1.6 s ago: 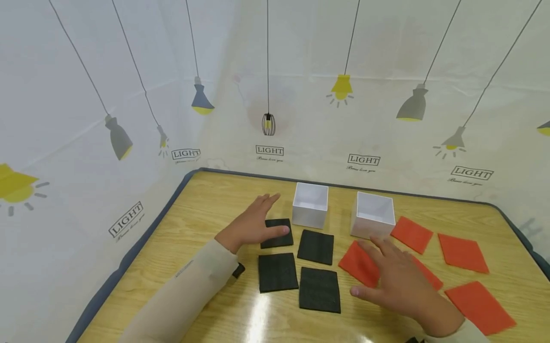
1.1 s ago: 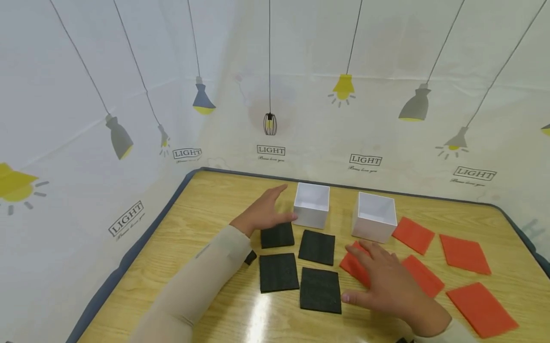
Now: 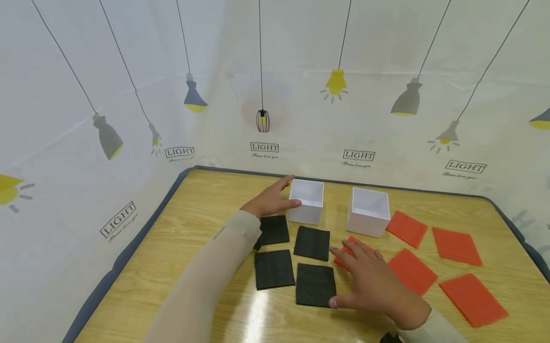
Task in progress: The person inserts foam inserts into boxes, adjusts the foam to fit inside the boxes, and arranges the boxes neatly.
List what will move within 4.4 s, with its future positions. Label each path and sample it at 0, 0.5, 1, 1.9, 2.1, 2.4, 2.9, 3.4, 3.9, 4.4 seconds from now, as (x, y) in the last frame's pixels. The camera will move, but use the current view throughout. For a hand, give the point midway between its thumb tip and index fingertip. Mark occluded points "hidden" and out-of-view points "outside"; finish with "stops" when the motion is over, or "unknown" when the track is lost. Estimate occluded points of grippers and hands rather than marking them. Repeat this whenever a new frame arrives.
right hand: (326, 269) (323, 272) (323, 280) (321, 282) (320, 281) (320, 281) (320, 279) (317, 279) (316, 286) (316, 289)

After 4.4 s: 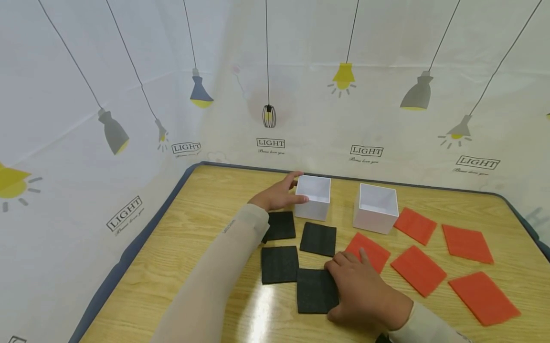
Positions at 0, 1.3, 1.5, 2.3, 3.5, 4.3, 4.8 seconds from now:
black foam square: (318, 291) (316, 290) (316, 290) (318, 290) (318, 283) (328, 247) (331, 232)
right hand: (322, 286) (316, 285) (316, 283) (315, 284) (317, 276) (329, 243) (333, 228)

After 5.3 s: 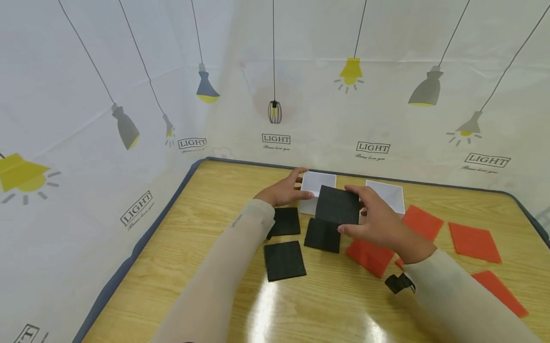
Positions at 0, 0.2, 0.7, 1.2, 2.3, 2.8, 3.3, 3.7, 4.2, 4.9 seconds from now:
black foam square: (338, 207) (337, 200) (331, 189) (326, 182) (321, 180) stops
right hand: (339, 205) (338, 200) (333, 190) (328, 182) (322, 180) (321, 181) (317, 185) (313, 199) (314, 201) (310, 199)

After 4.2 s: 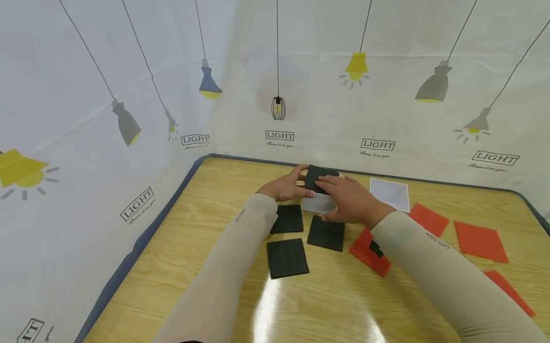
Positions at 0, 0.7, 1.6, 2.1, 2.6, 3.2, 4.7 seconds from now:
right hand: (317, 199) (313, 197) (305, 195) (311, 195) (312, 197) stops

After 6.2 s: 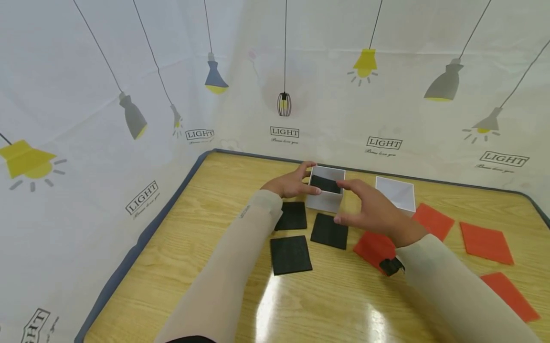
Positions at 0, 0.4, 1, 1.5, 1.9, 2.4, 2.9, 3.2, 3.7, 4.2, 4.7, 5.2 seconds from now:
right hand: (333, 198) (332, 209) (332, 214) (335, 220) (336, 223) (337, 226) stops

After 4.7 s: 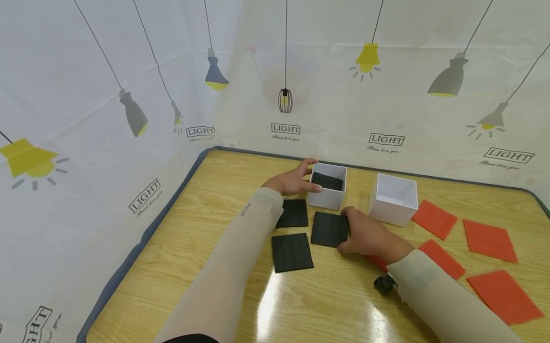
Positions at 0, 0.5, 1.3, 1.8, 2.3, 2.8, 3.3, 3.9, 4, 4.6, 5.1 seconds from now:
black foam square: (330, 230) (330, 229) (328, 231) (328, 231) (330, 226) (334, 222) (339, 211) (342, 194) (341, 190) (336, 176) (330, 173)
right hand: (336, 228) (337, 226) (333, 229) (334, 229) (336, 223) (340, 218) (346, 209) (349, 192) (349, 189) (344, 174) (338, 169)

